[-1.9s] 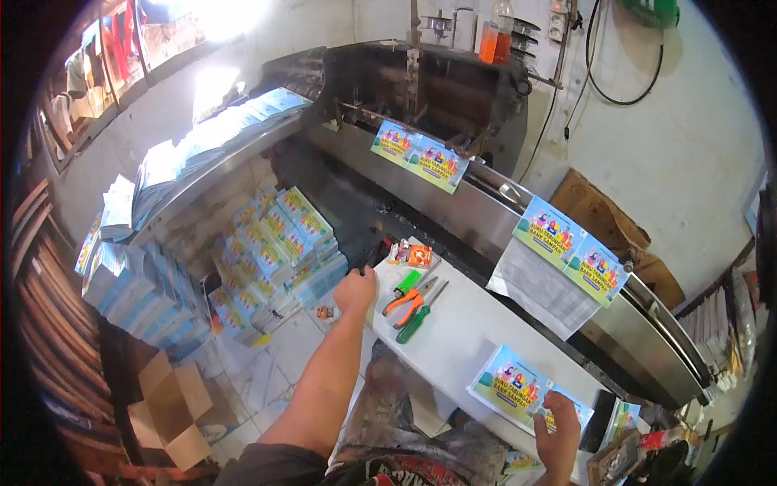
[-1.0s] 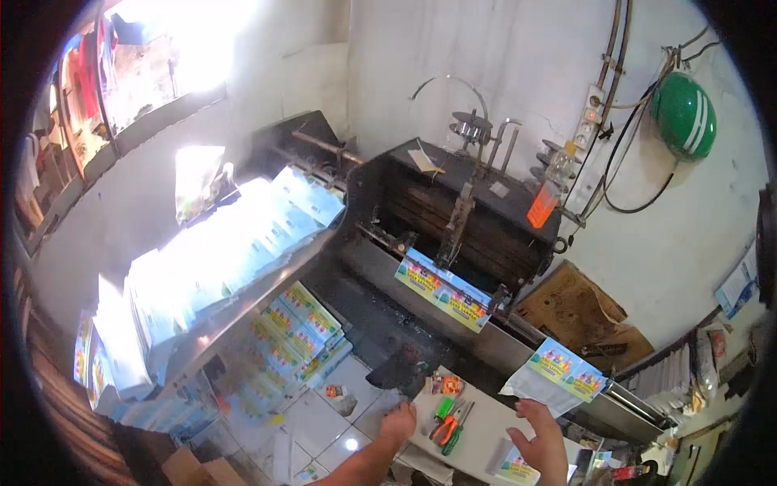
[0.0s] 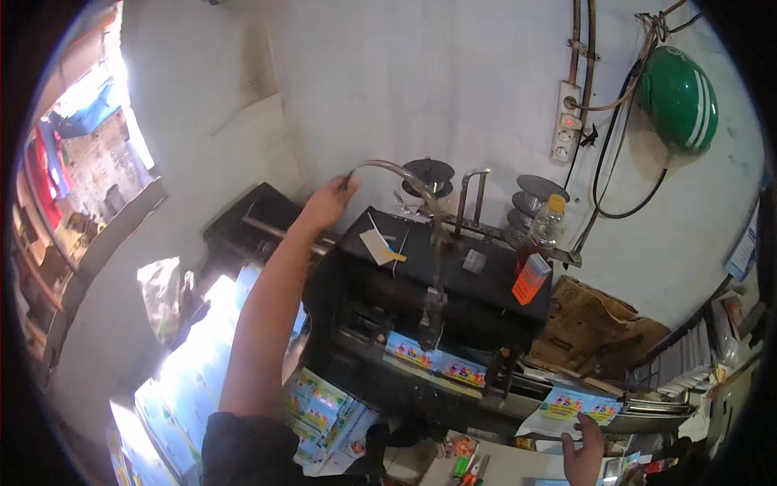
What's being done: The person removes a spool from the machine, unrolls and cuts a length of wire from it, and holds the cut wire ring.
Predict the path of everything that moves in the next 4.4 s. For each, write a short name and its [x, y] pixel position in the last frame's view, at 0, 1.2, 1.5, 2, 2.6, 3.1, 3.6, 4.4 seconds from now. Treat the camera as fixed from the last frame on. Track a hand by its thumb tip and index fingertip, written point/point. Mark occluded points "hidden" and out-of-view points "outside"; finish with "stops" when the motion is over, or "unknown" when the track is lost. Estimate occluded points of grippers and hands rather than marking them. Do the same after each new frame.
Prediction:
left hand: [361, 183]/[349, 182] [408, 156]/[413, 180] unknown
right hand: [566, 437]/[581, 417] [518, 427]/[545, 405] [520, 427]/[548, 414] [509, 440]/[541, 423] [389, 223]/[397, 224] [447, 184]/[438, 180] [444, 190]/[440, 191] [444, 193]/[445, 196]

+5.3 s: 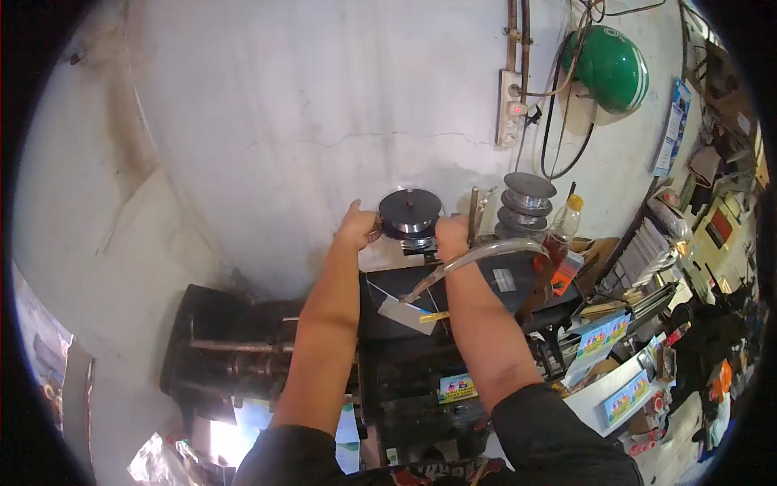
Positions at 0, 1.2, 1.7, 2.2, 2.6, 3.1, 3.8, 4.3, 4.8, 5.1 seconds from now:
black wire spool: [410, 213] [409, 212] [410, 212] [410, 209] [386, 153] [226, 217] [290, 482] [274, 481] [238, 473] [214, 456]
left hand: [379, 222]/[357, 203] [376, 194]/[379, 207] [390, 195]/[394, 205] [384, 190]/[394, 200] [352, 146]/[364, 153] [188, 240]/[205, 229] outside outside/[244, 479] [210, 483]/[212, 459] [188, 470]/[191, 449]
right hand: [437, 228]/[445, 217] [437, 226]/[439, 222] [434, 218]/[431, 217] [428, 210]/[433, 213] [446, 182]/[460, 184] [438, 379]/[430, 369] [335, 432]/[318, 441] [323, 442]/[274, 445] [266, 441]/[237, 432] [271, 456]/[249, 435]

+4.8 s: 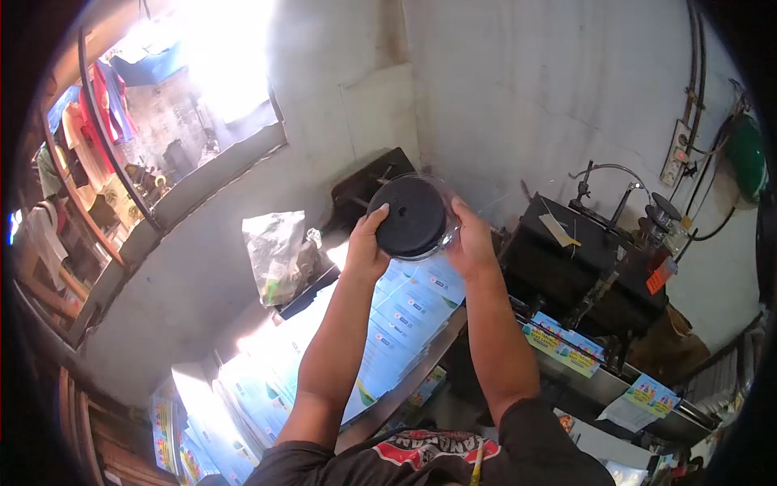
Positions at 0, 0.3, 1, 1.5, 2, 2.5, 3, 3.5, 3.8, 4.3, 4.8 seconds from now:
black wire spool: [408, 216] [396, 201] [390, 205] [392, 270] [421, 302] [394, 310] [396, 315] [408, 321] stops
left hand: [384, 207]/[392, 203] [372, 195]/[378, 193] [359, 202]/[370, 192] [374, 281]/[371, 265] [429, 335]/[389, 301] [394, 325]/[384, 303] [380, 315]/[387, 303] [390, 314]/[393, 314] [388, 312]/[383, 317] [407, 302]/[400, 306] [397, 299]/[392, 310]
right hand: [456, 200]/[438, 189] [452, 208]/[444, 196] [433, 214]/[428, 200] [435, 253]/[420, 249] [471, 265]/[439, 265] [435, 272]/[425, 278] [434, 286]/[428, 290] [438, 301]/[433, 303] [434, 305]/[429, 309] [428, 302]/[423, 305] [434, 312]/[431, 308]

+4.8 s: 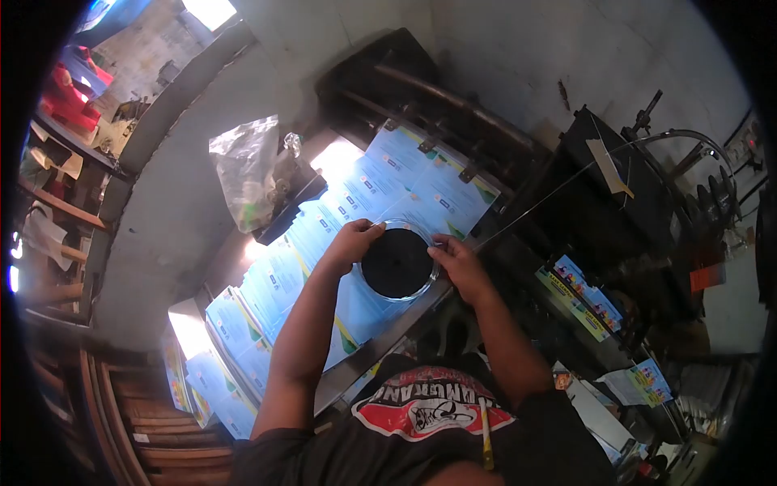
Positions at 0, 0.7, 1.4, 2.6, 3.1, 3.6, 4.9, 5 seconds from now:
coiled silver wire ring: [399, 260] [390, 278] [395, 280] [422, 282] [409, 259] [388, 256] [384, 314] [387, 319]
left hand: [385, 228]/[381, 238] [359, 259]/[358, 267] [355, 262]/[367, 267] [397, 250]/[407, 257] [385, 233]/[393, 236] [361, 244]/[357, 233] [353, 276]/[366, 285] [355, 278]/[369, 287]
right hand: [432, 249]/[431, 240] [420, 271]/[428, 258] [437, 292]/[442, 260] [447, 265]/[449, 259] [442, 231]/[433, 239] [411, 222]/[406, 229] [422, 321]/[408, 311] [401, 336]/[392, 316]

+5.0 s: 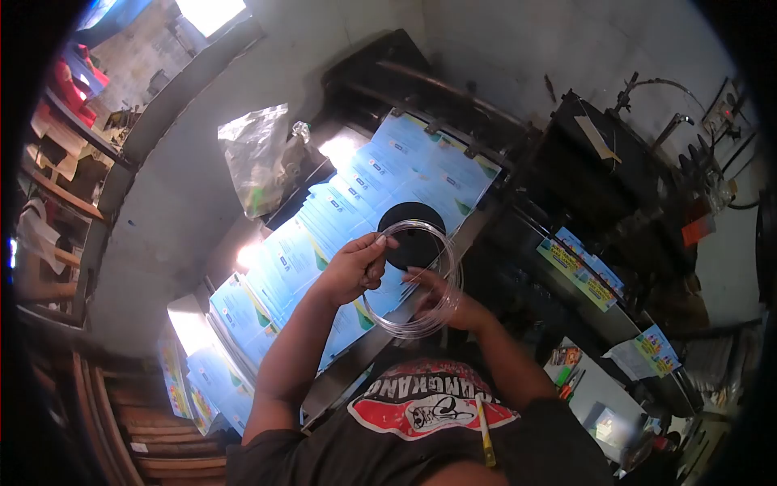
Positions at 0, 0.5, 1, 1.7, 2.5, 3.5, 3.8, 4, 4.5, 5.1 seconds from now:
black wire spool: [412, 236] [412, 236] [412, 236] [411, 234] [409, 234] [412, 234] [416, 233] [419, 230] [411, 230] [422, 253]
coiled silver wire ring: [412, 278] [417, 273] [399, 244] [370, 263] [411, 307] [472, 217] [471, 210] [487, 219] [495, 234] [482, 216]
left hand: [379, 238]/[392, 247] [383, 233]/[397, 242] [367, 211]/[379, 216] [339, 229]/[353, 238] [379, 266]/[386, 270] [395, 210]/[389, 202] [416, 222]/[388, 201] [436, 253]/[413, 209] [410, 265]/[405, 228] [414, 286]/[421, 255]
right hand: [424, 297]/[412, 281] [475, 270]/[469, 269] [449, 196]/[450, 195] [391, 196]/[392, 178] [444, 281]/[433, 277] [505, 193]/[495, 189] [507, 184]/[494, 182] [524, 192]/[511, 189] [532, 212]/[520, 208] [523, 199]/[511, 194]

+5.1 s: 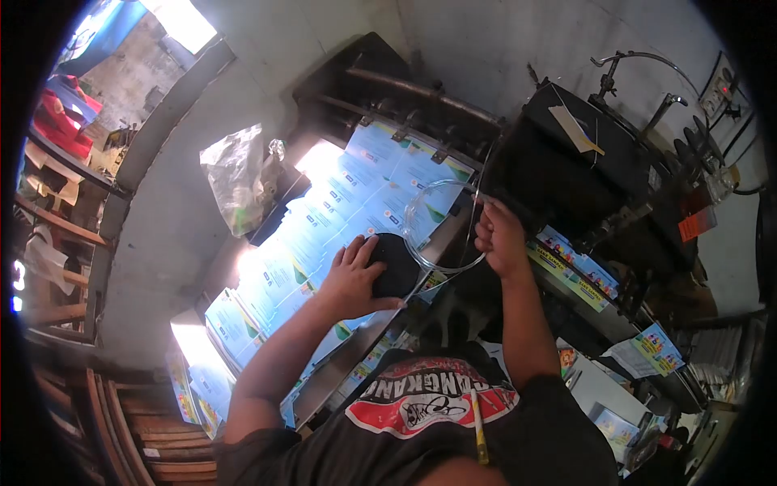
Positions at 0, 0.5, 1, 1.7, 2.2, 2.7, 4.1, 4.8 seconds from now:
coiled silver wire ring: [446, 226] [410, 219] [374, 208] [334, 251] [356, 300] [385, 313] [521, 299] [498, 301]
left hand: [378, 299]/[384, 269] [384, 287]/[380, 260] [333, 185]/[348, 191] [289, 242]/[299, 237] [309, 292]/[321, 287] [351, 310]/[358, 300] [400, 288]/[389, 257] [432, 233]/[444, 234]
right hand: [489, 205]/[477, 200] [444, 187]/[432, 186] [396, 177]/[386, 178] [393, 304]/[404, 245] [397, 299]/[407, 288] [425, 292]/[416, 298] [554, 294]/[541, 294] [534, 284]/[521, 287]

